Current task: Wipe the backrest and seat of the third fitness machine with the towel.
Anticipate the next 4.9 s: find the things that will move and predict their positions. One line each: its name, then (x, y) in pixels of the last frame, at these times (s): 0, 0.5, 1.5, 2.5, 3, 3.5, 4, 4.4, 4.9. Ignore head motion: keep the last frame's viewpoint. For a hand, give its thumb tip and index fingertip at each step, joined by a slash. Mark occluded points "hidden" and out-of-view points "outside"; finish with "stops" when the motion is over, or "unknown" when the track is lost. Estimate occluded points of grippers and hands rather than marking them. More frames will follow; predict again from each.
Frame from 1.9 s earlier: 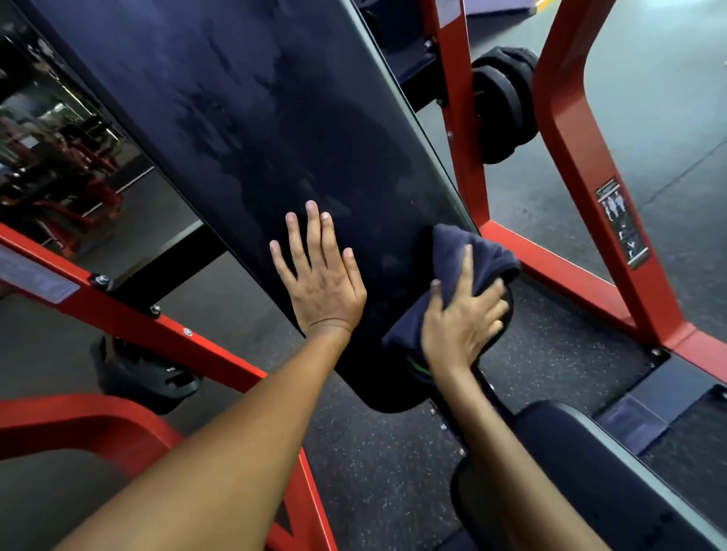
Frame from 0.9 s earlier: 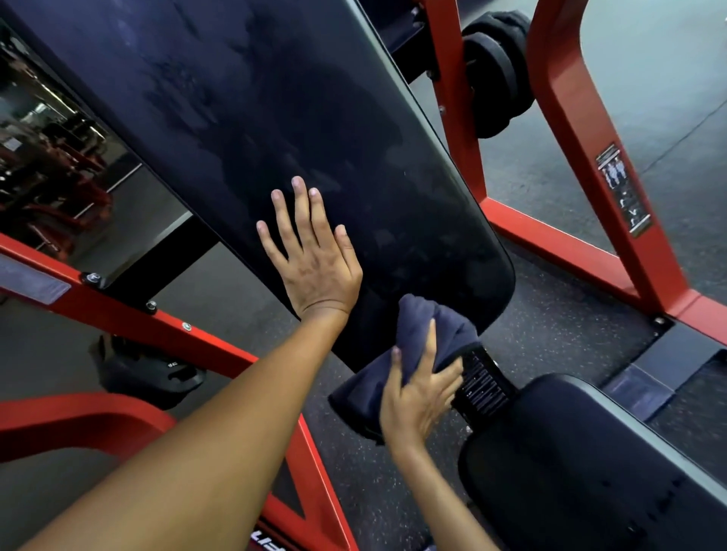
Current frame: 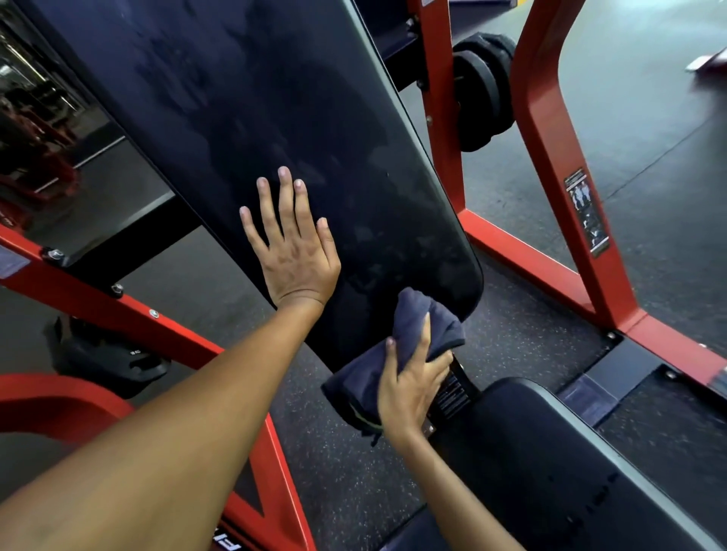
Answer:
dark blue towel with green lining: (395, 357) (431, 322) (395, 297) (344, 295) (278, 245) (266, 213) (163, 86) (107, 15) outside
left hand: (315, 216)/(287, 178) (316, 218)/(287, 179) (316, 211)/(265, 184) (360, 361)/(317, 350) (355, 318)/(284, 339) (314, 257)/(242, 291) (255, 196)/(189, 229) (185, 121)/(125, 159) outside
right hand: (393, 333)/(432, 310) (426, 293)/(464, 274) (398, 317)/(364, 281) (348, 301)/(293, 301) (262, 286)/(226, 256) (273, 260)/(227, 239) (162, 147)/(117, 112) (112, 82)/(64, 39) outside

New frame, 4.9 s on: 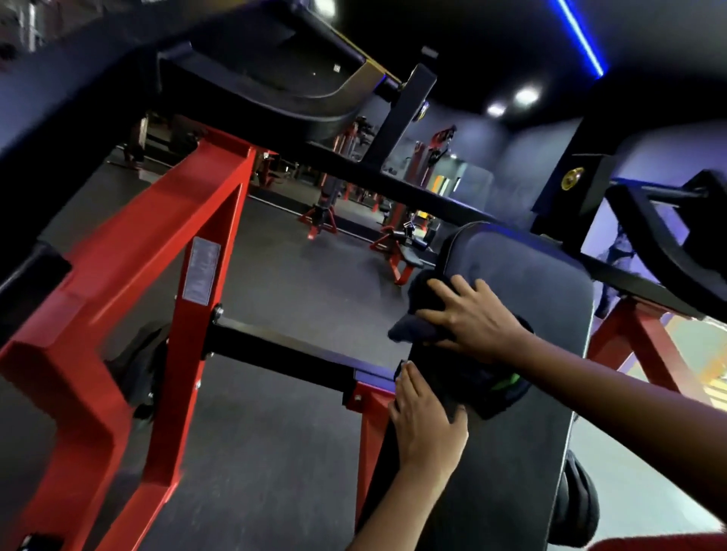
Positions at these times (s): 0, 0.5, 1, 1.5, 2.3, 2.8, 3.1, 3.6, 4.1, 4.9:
dark blue towel with green lining: (461, 343) (470, 290) (510, 263) (548, 292) (569, 313) (560, 359) (543, 439) (529, 488) (515, 546) outside
left hand: (459, 398)/(405, 353) (470, 346)/(437, 286) (477, 293)/(464, 225) (510, 271)/(479, 219) (552, 300)/(557, 245) (565, 329)/(573, 269) (569, 348)/(572, 276) (539, 446)/(550, 361) (523, 522)/(542, 416) outside
right hand: (437, 349)/(430, 317) (444, 297)/(446, 264) (486, 223)/(501, 211) (544, 245)/(556, 242) (581, 272)/(591, 265) (588, 329)/(596, 325) (569, 406)/(583, 402) (560, 452)/(578, 448) (545, 510)/(565, 507) outside

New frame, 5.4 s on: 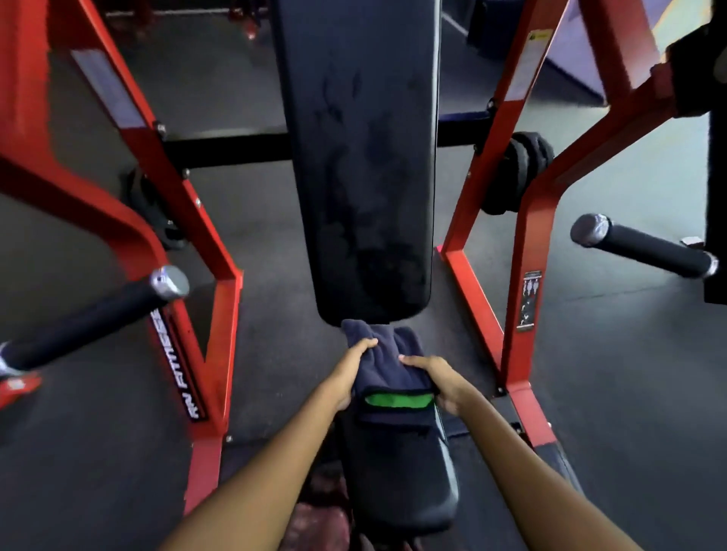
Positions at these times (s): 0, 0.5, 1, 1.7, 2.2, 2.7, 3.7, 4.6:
dark blue towel with green lining: (387, 373) (403, 477) (401, 485) (397, 456) (383, 437) (378, 409) (399, 394) (398, 411)
left hand: (376, 341)/(383, 353) (395, 509)/(377, 481) (361, 499)/(356, 476) (353, 451)/(332, 457) (362, 446)/(338, 459) (366, 442)/(328, 452) (365, 445)/(336, 443) (356, 450)/(339, 443)
right hand: (396, 361)/(393, 365) (432, 495)/(426, 457) (375, 483)/(373, 448) (373, 461)/(361, 441) (370, 442)/(350, 429) (351, 413)/(341, 401) (377, 377)/(379, 363) (380, 407)/(376, 387)

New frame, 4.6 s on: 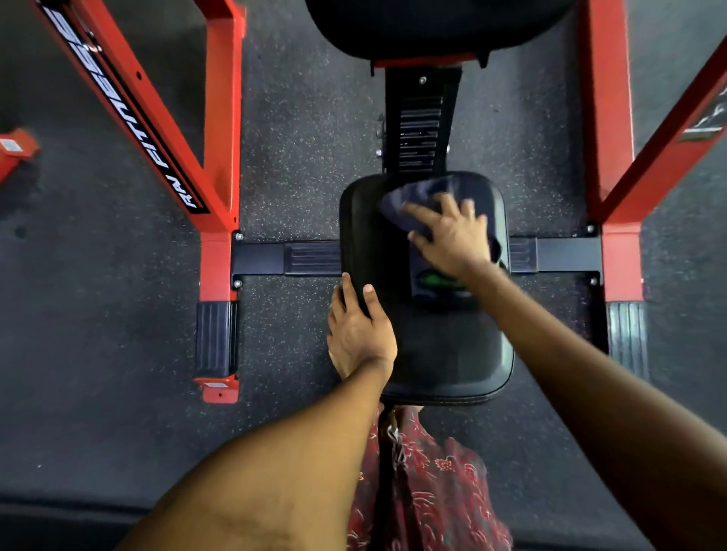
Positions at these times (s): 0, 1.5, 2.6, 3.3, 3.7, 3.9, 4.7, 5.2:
dark blue towel with green lining: (441, 241) (495, 350) (478, 243) (434, 209) (431, 210) (466, 200) (491, 243) (490, 304)
left hand: (364, 287)/(342, 272) (415, 255)/(390, 227) (426, 260)/(396, 225) (433, 262)/(395, 227) (429, 263)/(395, 227) stops
right hand: (413, 231)/(411, 199) (473, 343)/(468, 307) (453, 229)/(455, 199) (410, 198)/(403, 172) (407, 202)/(400, 174) (448, 179)/(453, 154) (487, 208)/(505, 186) (486, 266)/(509, 238)

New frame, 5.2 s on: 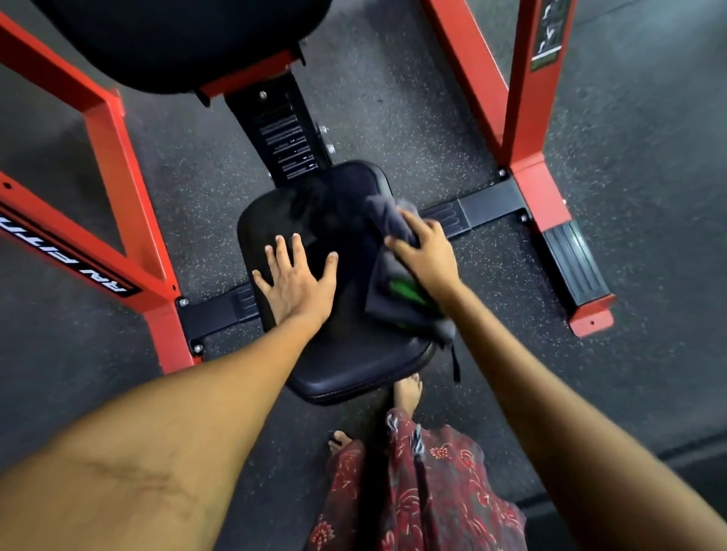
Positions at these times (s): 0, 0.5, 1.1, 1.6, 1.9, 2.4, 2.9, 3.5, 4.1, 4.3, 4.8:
dark blue towel with green lining: (404, 270) (407, 352) (343, 374) (352, 368) (388, 373) (300, 342) (295, 312) (271, 254) (271, 262) (273, 269) (272, 260)
left hand: (329, 254)/(290, 234) (322, 256)/(313, 247) (304, 346)/(298, 316) (299, 352)/(267, 324) (298, 352)/(261, 331) (212, 387)/(246, 349) (263, 370)/(276, 355) (296, 331)/(280, 330) (306, 337)/(276, 329) stops
right hand: (385, 237)/(397, 204) (395, 335)/(417, 298) (320, 383)/(323, 347) (327, 381)/(326, 342) (368, 378)/(368, 336) (257, 339)/(243, 307) (274, 318)/(252, 302) (248, 284)/(238, 266) (251, 299)/(242, 281) (253, 308)/(244, 290) (244, 296)/(235, 275)

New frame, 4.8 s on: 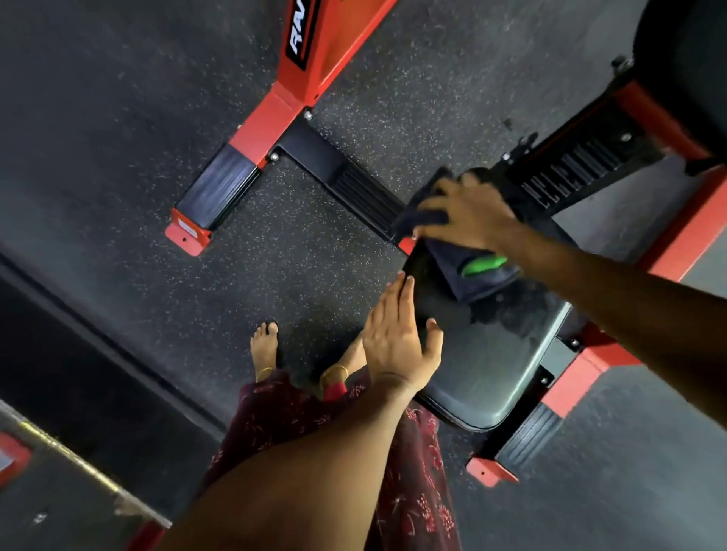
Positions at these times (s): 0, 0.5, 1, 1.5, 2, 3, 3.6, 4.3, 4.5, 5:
dark blue towel with green lining: (462, 235) (473, 215) (511, 277) (495, 311) (507, 337) (522, 300) (487, 301) (478, 277) (456, 336) (490, 237)
left hand: (428, 320)/(408, 279) (427, 318)/(406, 279) (432, 319)/(408, 277) (447, 321)/(408, 274) (437, 291)/(424, 266) (431, 274)/(424, 242) (435, 270)/(425, 242) (459, 275)/(428, 244) (459, 273)/(420, 232) (472, 282)/(428, 234)
right hand: (416, 228)/(420, 201) (442, 195)/(452, 173) (493, 250)/(513, 227) (470, 291)/(498, 261) (488, 309)/(519, 283) (510, 271)/(535, 249) (481, 272)/(497, 245) (463, 263)/(475, 230) (440, 325)/(447, 300) (473, 215)/(484, 186)

